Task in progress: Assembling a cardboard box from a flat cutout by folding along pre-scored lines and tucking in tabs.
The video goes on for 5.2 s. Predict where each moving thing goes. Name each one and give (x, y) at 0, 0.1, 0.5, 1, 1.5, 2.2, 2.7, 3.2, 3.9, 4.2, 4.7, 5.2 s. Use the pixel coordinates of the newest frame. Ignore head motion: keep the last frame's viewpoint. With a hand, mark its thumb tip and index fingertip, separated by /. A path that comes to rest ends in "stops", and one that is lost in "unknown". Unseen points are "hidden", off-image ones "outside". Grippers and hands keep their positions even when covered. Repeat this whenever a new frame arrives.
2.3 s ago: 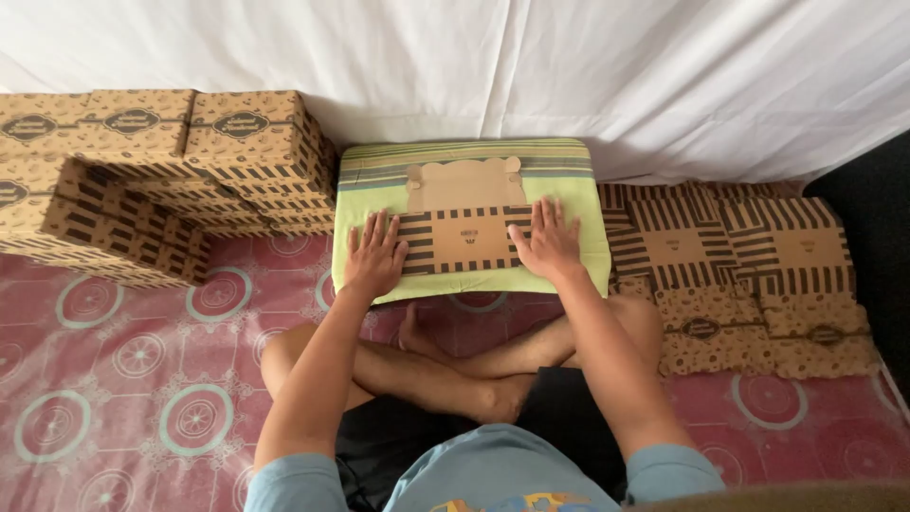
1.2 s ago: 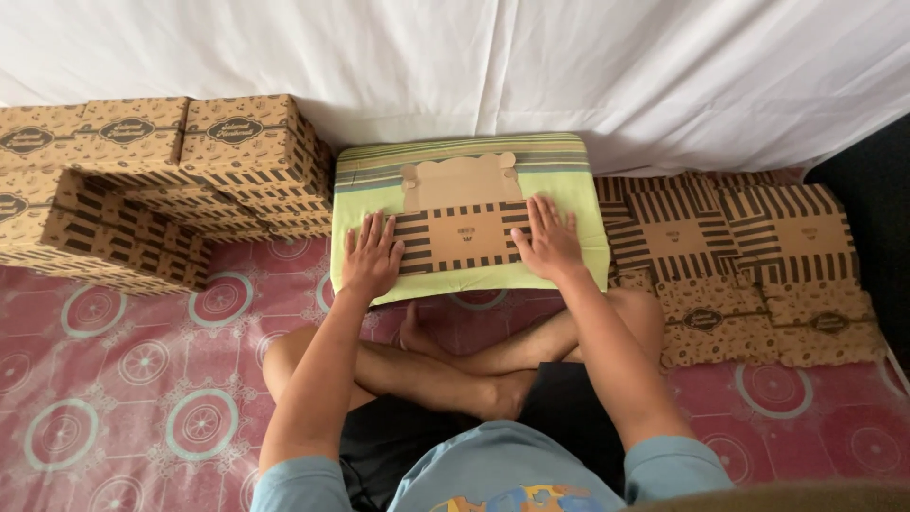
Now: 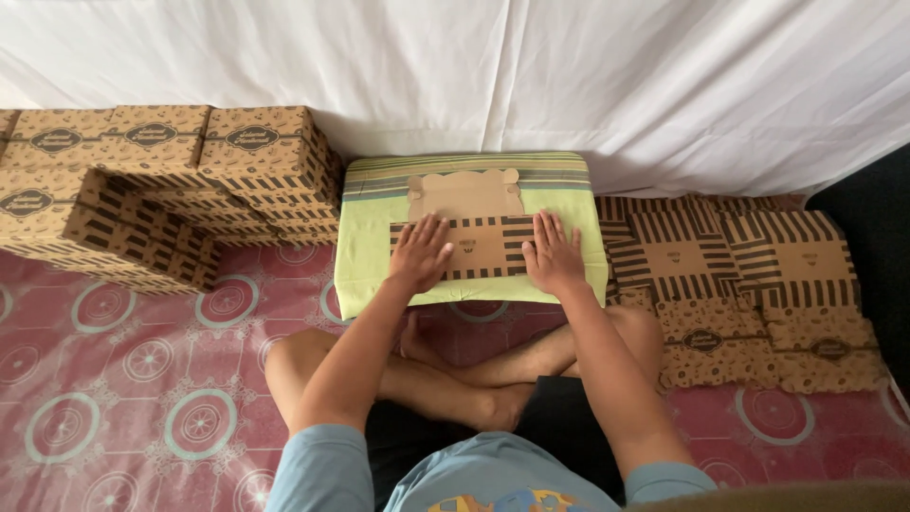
left hand: (451, 245)/(443, 220) (432, 245)/(423, 222) (416, 247)/(406, 224) (411, 247)/(404, 223) (412, 244)/(403, 223) (467, 235)/(459, 215) (418, 249)/(407, 225) (412, 244)/(398, 224) (408, 242)/(389, 223) (512, 254)/(499, 225) (426, 244)/(413, 220) (414, 244)/(401, 219)
right hand: (524, 244)/(537, 217) (525, 243)/(537, 217) (493, 235)/(518, 209) (421, 255)/(433, 224) (515, 240)/(532, 213) (518, 242)/(532, 213) (487, 234)/(506, 207) (430, 249)/(439, 222) (517, 239)/(541, 214) (516, 237)/(541, 213) (516, 239)/(539, 213) (400, 258)/(416, 224)

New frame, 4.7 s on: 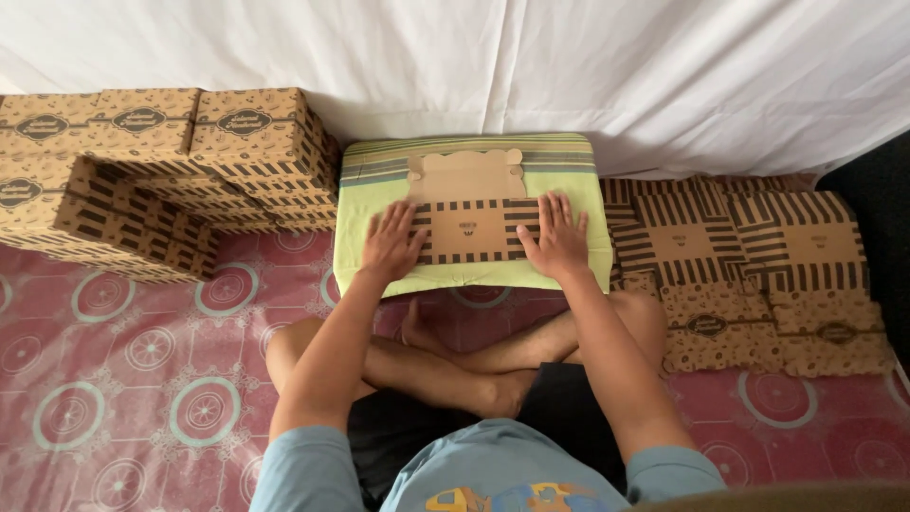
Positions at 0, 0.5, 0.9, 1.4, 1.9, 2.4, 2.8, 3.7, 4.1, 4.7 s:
brown striped cardboard box cutout: (466, 213) (466, 209) (467, 213) (468, 211) (464, 213) (460, 210) (466, 214) (465, 224) (445, 240) (469, 223)
left hand: (426, 232)/(413, 207) (414, 232)/(401, 206) (415, 232)/(401, 207) (538, 232)/(526, 206) (411, 227)/(394, 202) (406, 228)/(392, 204) (409, 227)/(393, 204) (436, 261)/(400, 243) (447, 247)/(425, 216) (445, 252)/(414, 203)
right hand: (519, 226)/(542, 198) (400, 247)/(415, 211) (492, 225)/(514, 194) (523, 230)/(534, 198) (515, 226)/(532, 197) (410, 244)/(418, 212) (510, 214)/(529, 193) (516, 243)/(533, 232) (483, 255)/(497, 240) (532, 233)/(541, 221)

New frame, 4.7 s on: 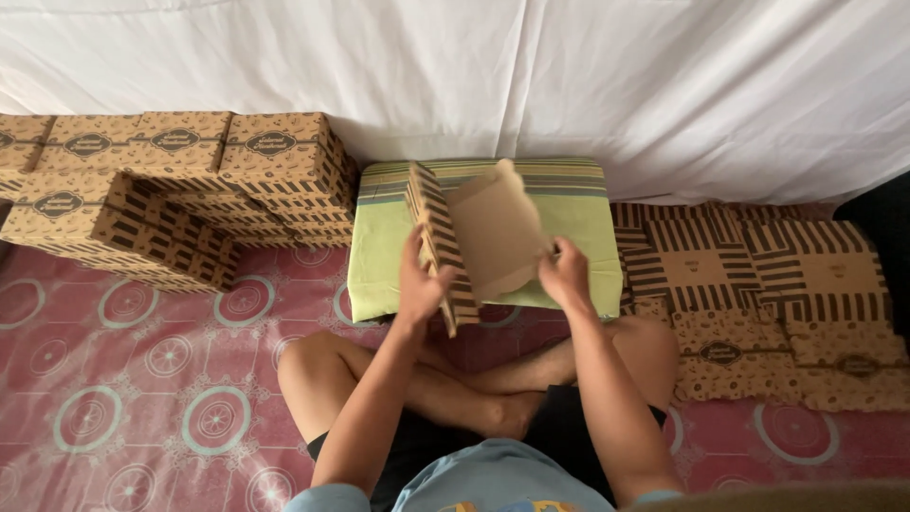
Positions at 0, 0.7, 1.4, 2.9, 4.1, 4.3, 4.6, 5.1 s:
brown striped cardboard box cutout: (476, 245) (443, 265) (457, 265) stops
left hand: (452, 272)/(423, 224) (439, 294)/(411, 265) (464, 261)/(448, 233) stops
right hand: (537, 256)/(547, 244) (479, 272)/(469, 243) (454, 293)/(471, 263) (446, 237)/(471, 207) (472, 299)/(490, 262) (467, 298)/(489, 259) (444, 243)/(470, 207) (472, 288)/(495, 254)

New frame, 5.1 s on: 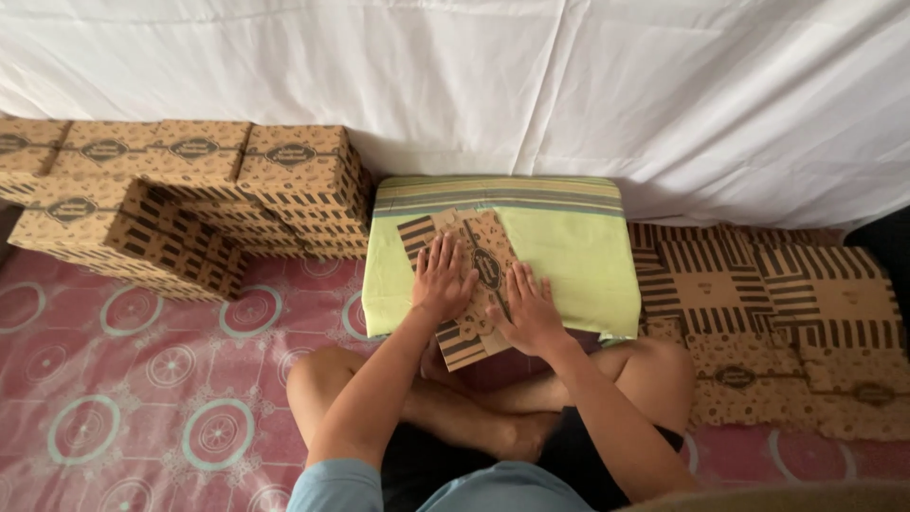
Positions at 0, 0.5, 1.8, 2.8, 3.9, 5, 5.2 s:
right hand: (487, 305)/(509, 271) (470, 263)/(495, 227) (460, 260)/(481, 228) (457, 273)/(477, 233) (464, 304)/(479, 262) (463, 299)/(485, 260) (467, 312)/(492, 273)

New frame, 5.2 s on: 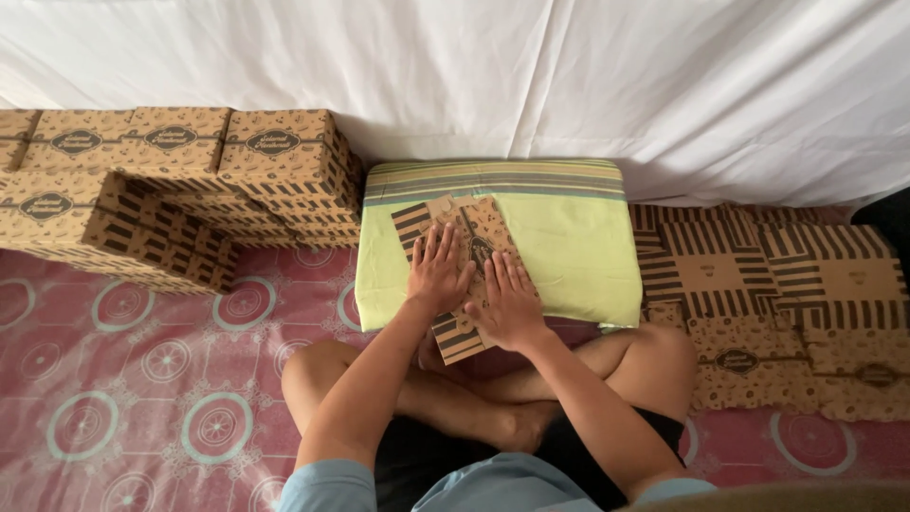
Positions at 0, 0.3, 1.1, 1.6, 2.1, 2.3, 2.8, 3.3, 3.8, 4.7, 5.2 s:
brown striped cardboard box cutout: (459, 276) (458, 275) (459, 276) (456, 276) (456, 274) (457, 272) (461, 269) (462, 266) (454, 267) (462, 263) (504, 248)
left hand: (473, 264)/(455, 232) (470, 263)/(455, 231) (472, 263)/(451, 232) (469, 261)/(450, 231) (460, 258)/(451, 230) (463, 255)/(451, 228) (435, 260)/(429, 220) (431, 252)/(420, 214) (426, 252)/(429, 219) (493, 319)/(460, 264) (409, 316)/(422, 283)
right hand: (463, 303)/(489, 262) (456, 259)/(479, 220) (493, 280)/(521, 253) (461, 302)/(491, 265) (450, 243)/(465, 209) (461, 296)/(477, 251) (431, 275)/(448, 231) (435, 325)/(445, 271) (446, 235)/(457, 201) (499, 321)/(500, 269) (570, 262)/(578, 256)

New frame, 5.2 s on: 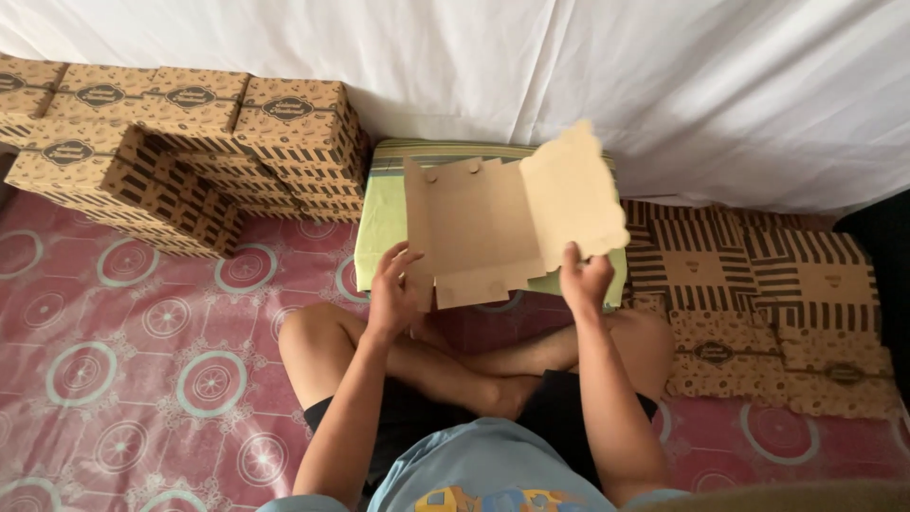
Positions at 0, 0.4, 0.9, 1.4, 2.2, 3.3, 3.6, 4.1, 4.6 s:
brown striped cardboard box cutout: (505, 228) (529, 233) (521, 224) stops
left hand: (409, 285)/(425, 254) (415, 308)/(434, 273) (424, 269)/(420, 254) (428, 256)/(420, 242) (421, 249)/(420, 236) (418, 244)/(411, 237) stops
right hand: (567, 246)/(576, 241) (613, 277)/(666, 275) (494, 307)/(492, 275) (470, 295)/(485, 253) (416, 304)/(441, 240) (460, 283)/(501, 245) (395, 281)/(428, 225) (410, 285)/(424, 238) (447, 273)/(488, 233)

